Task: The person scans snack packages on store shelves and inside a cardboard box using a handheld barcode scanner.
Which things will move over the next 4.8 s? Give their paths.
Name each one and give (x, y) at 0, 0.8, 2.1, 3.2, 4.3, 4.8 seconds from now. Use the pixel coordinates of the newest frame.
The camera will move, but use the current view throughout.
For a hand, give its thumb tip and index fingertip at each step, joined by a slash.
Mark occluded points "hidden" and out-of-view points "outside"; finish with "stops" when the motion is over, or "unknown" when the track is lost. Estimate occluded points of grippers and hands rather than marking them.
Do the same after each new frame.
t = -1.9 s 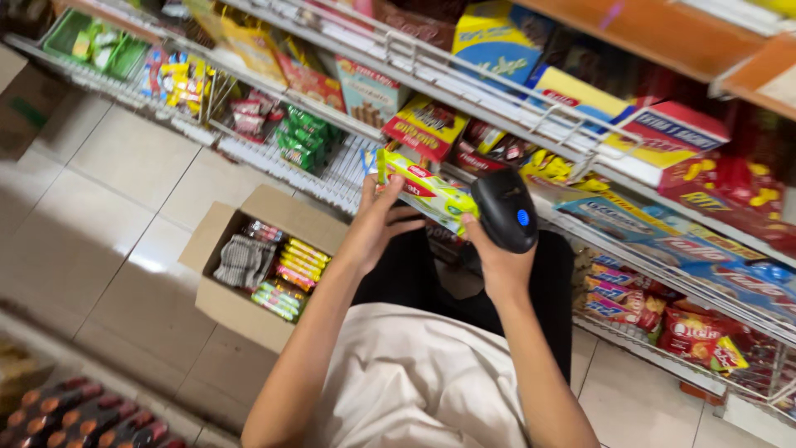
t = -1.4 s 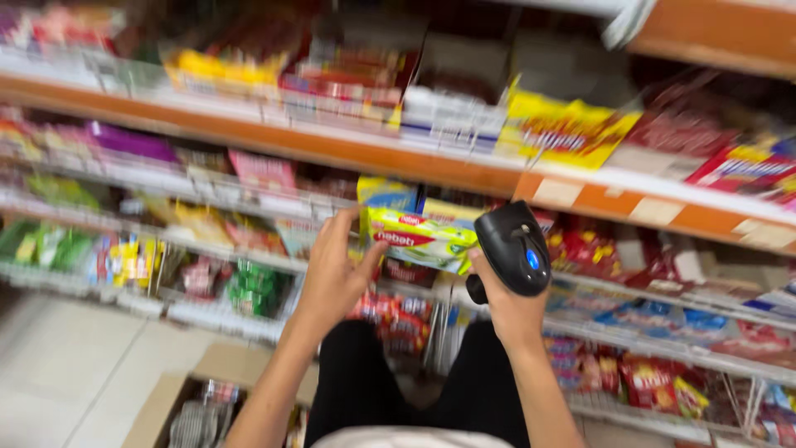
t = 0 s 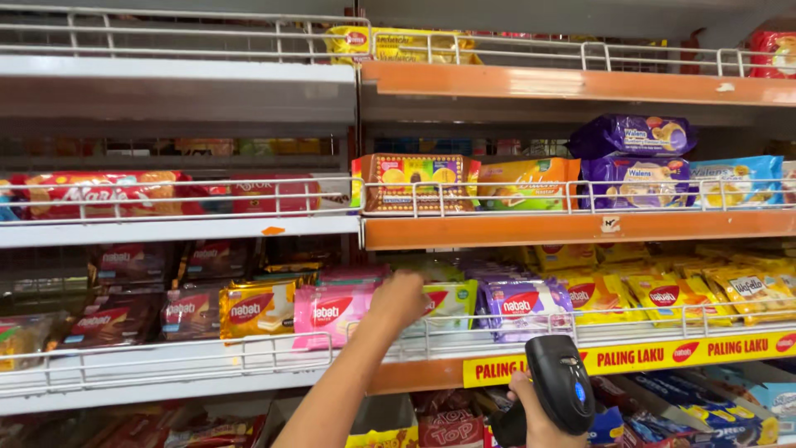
black barcode scanner: (558, 383) (507, 386) outside outside outside outside
left hand: (423, 303)/(431, 284) (427, 297)/(422, 285) outside unknown
right hand: (514, 382)/(523, 372) (473, 393)/(483, 380) outside outside outside outside

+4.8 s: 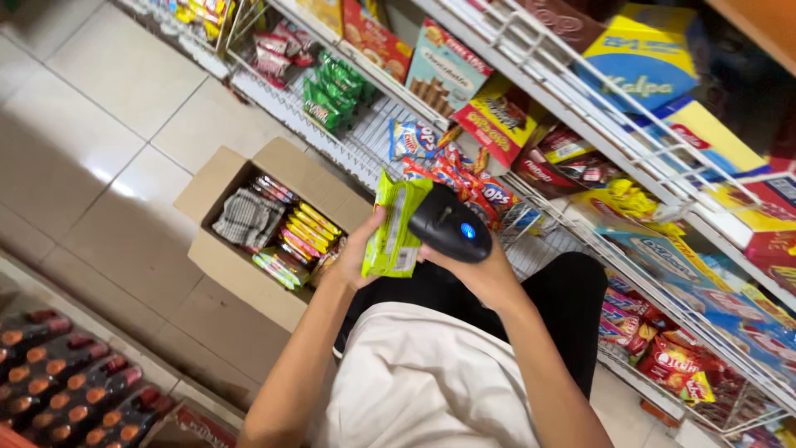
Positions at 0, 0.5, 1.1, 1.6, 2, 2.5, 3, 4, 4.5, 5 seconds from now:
black barcode scanner: (450, 225) (489, 304) (602, 304) outside hidden outside outside (465, 202) (344, 219) (356, 215)
green Nabati wafer pack: (397, 227) (427, 221) (552, 229) outside hidden hidden hidden hidden hidden hidden
left hand: (387, 214)/(419, 211) (397, 182)/(457, 188) (530, 208)/(508, 189) outside unknown
right hand: (425, 256)/(430, 225) (500, 323)/(504, 301) (553, 312)/(582, 269) outside unknown

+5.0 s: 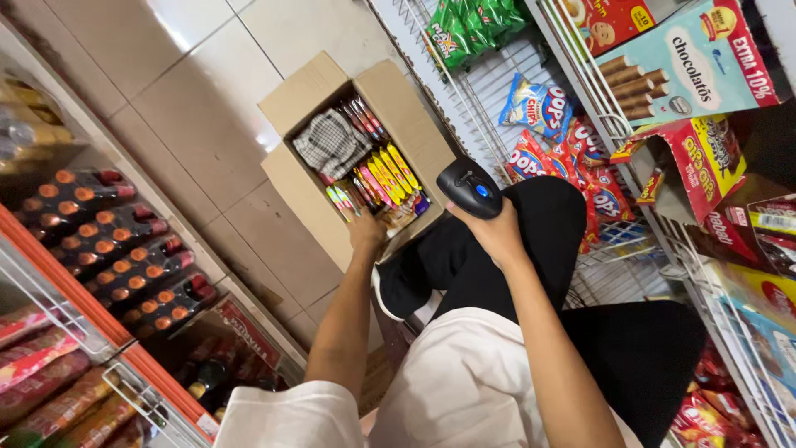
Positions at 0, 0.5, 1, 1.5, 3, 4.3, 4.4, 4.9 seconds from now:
black barcode scanner: (469, 189) (461, 185) (475, 180) (534, 256) outside hidden hidden outside
green Nabati wafer pack: (346, 202) (350, 198) (377, 189) (441, 158) outside hidden hidden hidden
left hand: (380, 222)/(367, 210) (372, 215)/(367, 212) (374, 212)/(355, 195) (422, 173)/(462, 169) outside unknown
right hand: (452, 207)/(462, 198) (444, 203)/(451, 196) (453, 194)/(460, 197) (544, 276)/(553, 251) outside unknown

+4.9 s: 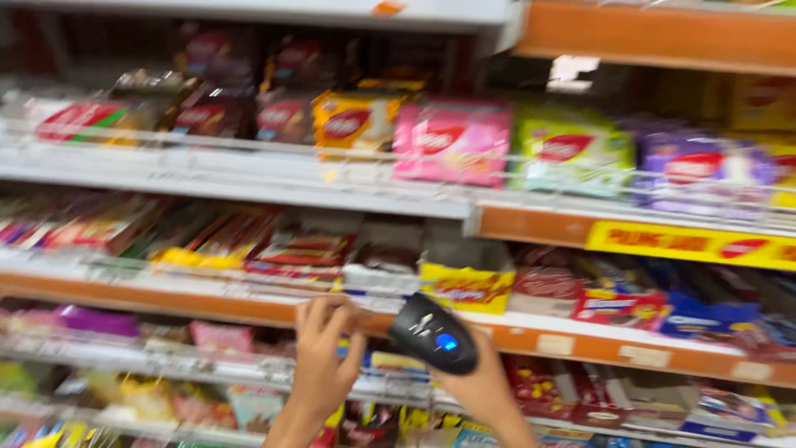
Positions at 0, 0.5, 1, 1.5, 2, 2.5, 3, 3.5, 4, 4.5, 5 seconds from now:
black barcode scanner: (434, 335) outside outside outside outside outside outside outside (568, 400) (741, 204) (675, 242)
green Nabati wafer pack: outside outside outside outside outside outside outside outside (487, 354) (703, 106) (619, 106)
left hand: (361, 333)/(363, 317) outside outside outside outside outside outside outside (466, 370)/(451, 305) (622, 134)/(636, 91) (579, 147)/(577, 116)
right hand: (426, 362)/(433, 327) outside outside outside outside outside outside outside (528, 415)/(534, 375) (667, 223)/(777, 143) (626, 257)/(691, 200)

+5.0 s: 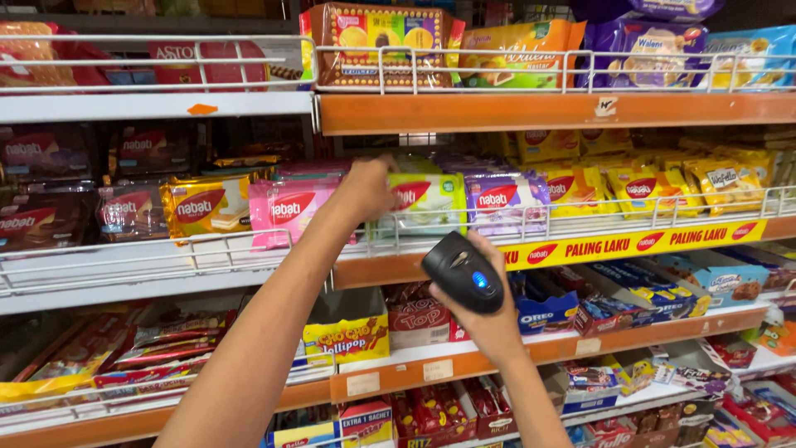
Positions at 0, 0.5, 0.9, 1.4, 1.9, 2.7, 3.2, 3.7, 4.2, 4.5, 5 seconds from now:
black barcode scanner: (464, 273) (408, 282) (404, 270) (356, 351) outside outside outside outside outside outside outside
left hand: (399, 202)/(394, 175) (406, 211)/(403, 179) (406, 208)/(401, 176) (277, 331)/(278, 315) outside outside outside outside outside outside outside
right hand: (433, 292)/(468, 237) (412, 309)/(405, 280) (405, 300)/(402, 273) (358, 376)/(353, 345) outside outside outside outside outside outside outside

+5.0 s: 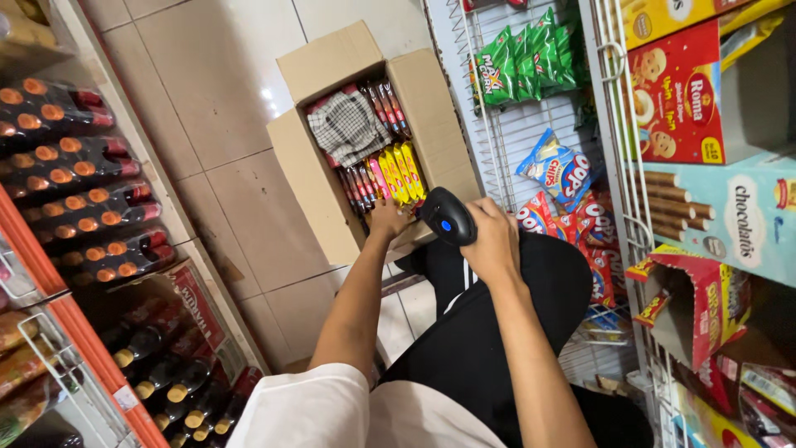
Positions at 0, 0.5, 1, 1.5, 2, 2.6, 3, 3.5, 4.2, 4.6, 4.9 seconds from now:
black barcode scanner: (448, 217) (447, 213) (456, 222) (599, 388) outside outside outside outside hidden hidden hidden
pink Nabati wafer pack: (378, 178) (374, 180) (361, 229) outside outside outside outside hidden hidden hidden hidden
left hand: (407, 210)/(395, 201) (387, 216)/(386, 199) (371, 224)/(370, 216) (499, 227)/(496, 215) (644, 307)/(636, 295) (676, 336)/(667, 325) outside outside unknown
right hand: (463, 231)/(459, 209) (462, 229)/(458, 205) (465, 235)/(464, 211) (607, 410)/(629, 387) outside outside outside outside unknown

